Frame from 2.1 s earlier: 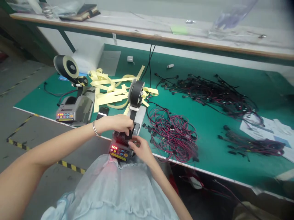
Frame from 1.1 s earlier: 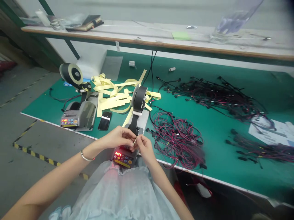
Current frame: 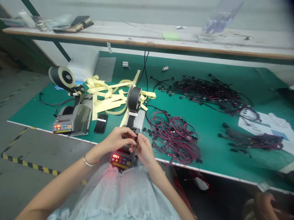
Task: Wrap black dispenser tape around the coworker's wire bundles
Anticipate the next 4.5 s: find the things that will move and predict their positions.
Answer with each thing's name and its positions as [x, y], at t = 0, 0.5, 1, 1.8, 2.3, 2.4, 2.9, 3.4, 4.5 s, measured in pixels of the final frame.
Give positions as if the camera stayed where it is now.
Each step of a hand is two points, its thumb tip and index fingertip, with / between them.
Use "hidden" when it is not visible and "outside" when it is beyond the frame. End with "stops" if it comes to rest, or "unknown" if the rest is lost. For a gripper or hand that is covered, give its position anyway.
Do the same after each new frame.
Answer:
yellow tape backing strip: hidden [137, 142] [133, 133] [130, 135] [127, 136] [126, 138] [127, 138] [137, 124] hidden
left hand: [136, 143]/[135, 139] [135, 141]/[135, 141] [131, 125]/[131, 121] [128, 124]/[133, 123] [125, 125]/[131, 122] [124, 124]/[130, 121] [128, 130]/[133, 124] [129, 135]/[130, 137] [131, 138]/[129, 135]
right hand: [138, 134]/[135, 141] [139, 136]/[135, 140] [132, 134]/[134, 136] [128, 132]/[128, 134] [127, 130]/[132, 123] [127, 131]/[133, 123] [127, 133]/[129, 124] [140, 123]/[138, 121] [133, 135]/[126, 139]

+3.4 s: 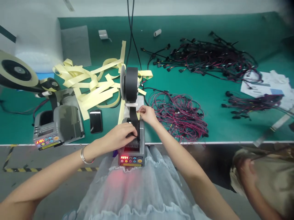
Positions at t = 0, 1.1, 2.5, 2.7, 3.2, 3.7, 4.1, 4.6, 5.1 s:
right hand: [141, 114]/[138, 113] [138, 133]/[131, 139] [148, 161]/[148, 156] [147, 162]/[148, 158] [146, 162]/[150, 157] [139, 160]/[146, 152] stops

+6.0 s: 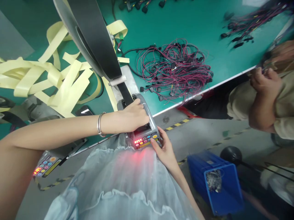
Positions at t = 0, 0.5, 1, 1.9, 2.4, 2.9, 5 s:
yellow tape backing strip: hidden hidden hidden hidden [134, 101] [133, 99] [105, 38]
left hand: [142, 121]/[140, 121] [142, 122]/[140, 122] [141, 122]/[140, 122] [139, 123]/[142, 121] [122, 104]/[121, 104] [112, 131]/[113, 128] [129, 128]/[128, 118]
right hand: [152, 138]/[156, 127] [151, 139]/[155, 126] [150, 138]/[155, 126] [150, 138]/[154, 125] [155, 125]/[152, 114] [131, 96]/[131, 97] [109, 54]/[109, 55]

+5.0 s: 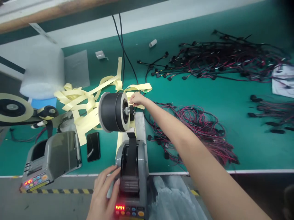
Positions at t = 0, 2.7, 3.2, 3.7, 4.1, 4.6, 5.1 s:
black tape strip: [132, 153] [132, 153] [132, 153] [129, 147] [128, 149] [129, 146] [129, 146]
right hand: [131, 103]/[131, 103] [127, 111]/[124, 108] [127, 115]/[124, 111] [125, 114]/[122, 110] [128, 113]/[124, 112] [128, 114]/[127, 113] [128, 113]/[127, 113]

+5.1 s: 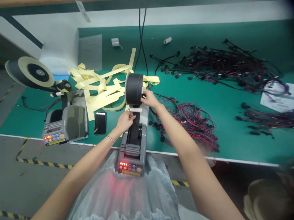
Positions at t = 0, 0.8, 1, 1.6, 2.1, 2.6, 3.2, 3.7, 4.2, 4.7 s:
left hand: [134, 116]/[133, 118] [119, 120]/[115, 115] [108, 130]/[105, 125] [122, 177]/[115, 172] [134, 170]/[117, 159] [132, 170]/[118, 159] [132, 170]/[117, 160] [120, 181]/[113, 173] [132, 170]/[117, 160] [132, 170]/[117, 161]
right hand: [139, 97]/[137, 97] [138, 98]/[136, 97] [138, 100]/[136, 97] [138, 105]/[136, 97] [139, 105]/[136, 97] [138, 106]/[137, 100] [140, 105]/[137, 100] [139, 106]/[137, 99] stops

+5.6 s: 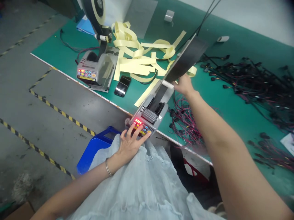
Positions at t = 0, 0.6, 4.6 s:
left hand: [138, 140]/[150, 133] [137, 131]/[136, 136] [189, 64]/[198, 64]
right hand: [171, 82]/[171, 77] [172, 82]/[171, 77] [186, 76]/[180, 84]

